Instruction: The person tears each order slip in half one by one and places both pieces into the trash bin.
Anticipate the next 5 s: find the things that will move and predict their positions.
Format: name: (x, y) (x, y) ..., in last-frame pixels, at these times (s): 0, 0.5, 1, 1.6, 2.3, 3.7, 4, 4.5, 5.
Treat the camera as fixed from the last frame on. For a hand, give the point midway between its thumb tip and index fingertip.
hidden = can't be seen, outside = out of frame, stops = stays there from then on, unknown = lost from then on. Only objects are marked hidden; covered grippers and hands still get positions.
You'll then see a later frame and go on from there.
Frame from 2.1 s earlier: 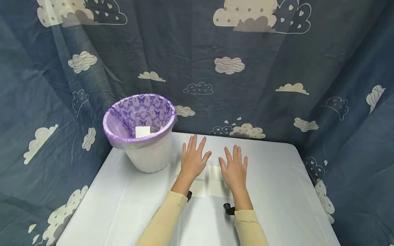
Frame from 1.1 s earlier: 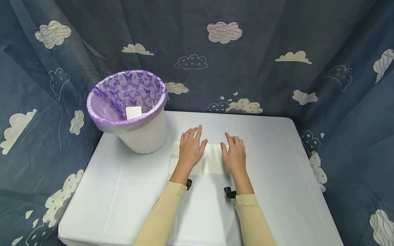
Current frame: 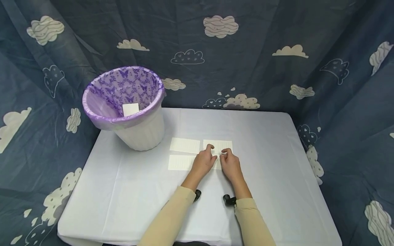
white paper order slip: (218, 163) (218, 163) (217, 165) (218, 164) (210, 153) (208, 151) (206, 151) stops
left hand: (220, 151) (220, 154) (222, 157) (223, 154) (215, 143) (212, 142) (210, 141) (208, 141) (203, 139)
right hand: (227, 153) (225, 154) (224, 158) (225, 155) (217, 144) (215, 142) (214, 142) (217, 142) (217, 144)

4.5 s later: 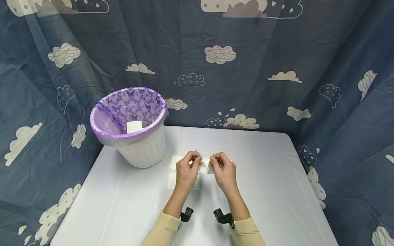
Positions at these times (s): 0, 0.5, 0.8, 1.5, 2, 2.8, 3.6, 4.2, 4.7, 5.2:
white paper order slip: (205, 165) (204, 165) (202, 164) (200, 164) (201, 162) (204, 157) (212, 137) (184, 117) (159, 113) (142, 119)
left hand: (207, 156) (203, 155) (200, 155) (195, 153) (192, 152) (187, 151) (187, 141) (159, 126) (139, 123) (132, 124)
right hand: (217, 158) (217, 160) (216, 163) (217, 166) (220, 164) (227, 161) (224, 144) (196, 125) (174, 119) (162, 117)

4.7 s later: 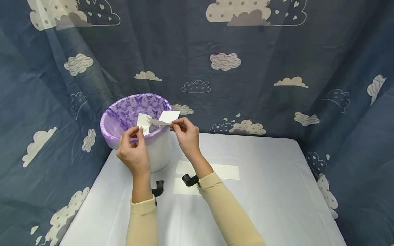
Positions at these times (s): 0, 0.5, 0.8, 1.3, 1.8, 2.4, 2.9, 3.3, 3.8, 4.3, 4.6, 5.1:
white paper order slip: (166, 118) (149, 123) (149, 128) (152, 128) (156, 128) stops
left hand: (146, 128) (140, 128) (141, 129) (143, 128) (155, 131) (185, 145) (192, 156) (193, 164) (194, 173) (194, 175) (197, 176) (197, 178)
right hand: (179, 124) (168, 121) (165, 121) (166, 120) (180, 123) (202, 138) (204, 153) (201, 164) (200, 173) (200, 174) (200, 174) (199, 177)

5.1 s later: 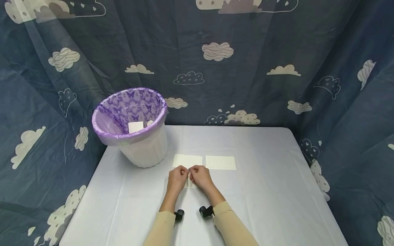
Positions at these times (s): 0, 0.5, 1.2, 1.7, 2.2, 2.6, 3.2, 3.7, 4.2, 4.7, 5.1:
white paper order slip: (189, 179) (190, 180) (192, 174) (202, 158) (206, 141) (208, 138) (205, 137) (205, 136) (206, 138) stops
left hand: (194, 171) (195, 171) (197, 163) (206, 149) (210, 142) (211, 141) (207, 139) (202, 138) (196, 136) (190, 136) (188, 138)
right hand: (195, 170) (197, 173) (199, 165) (208, 150) (213, 144) (214, 143) (215, 140) (215, 142) (219, 141) (222, 141) (223, 141)

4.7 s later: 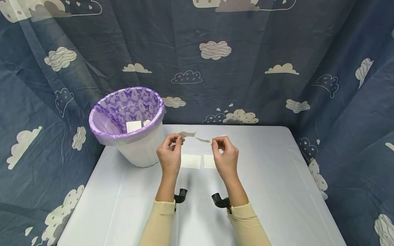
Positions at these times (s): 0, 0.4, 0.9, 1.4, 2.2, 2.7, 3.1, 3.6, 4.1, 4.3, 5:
white paper order slip: (199, 138) (200, 139) (203, 140) (206, 141) (220, 135) (209, 129) (191, 118) (163, 110) (151, 116) (147, 121) (148, 121)
left hand: (187, 136) (186, 137) (185, 139) (184, 141) (183, 141) (174, 135) (155, 130) (142, 129) (141, 128) (141, 128) (152, 131)
right hand: (219, 140) (221, 140) (223, 141) (226, 142) (229, 139) (218, 133) (200, 123) (172, 115) (158, 114) (157, 117) (170, 120)

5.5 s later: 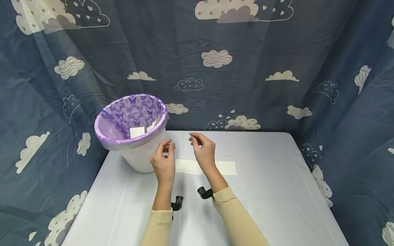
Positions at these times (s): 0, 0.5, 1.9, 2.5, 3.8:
white paper order slip: (189, 167) (189, 167) (189, 167) (189, 167) (190, 158)
left hand: (178, 141) (186, 147) (191, 157) (191, 158) (194, 160)
right hand: (197, 135) (204, 144) (200, 158) (198, 160) (197, 162)

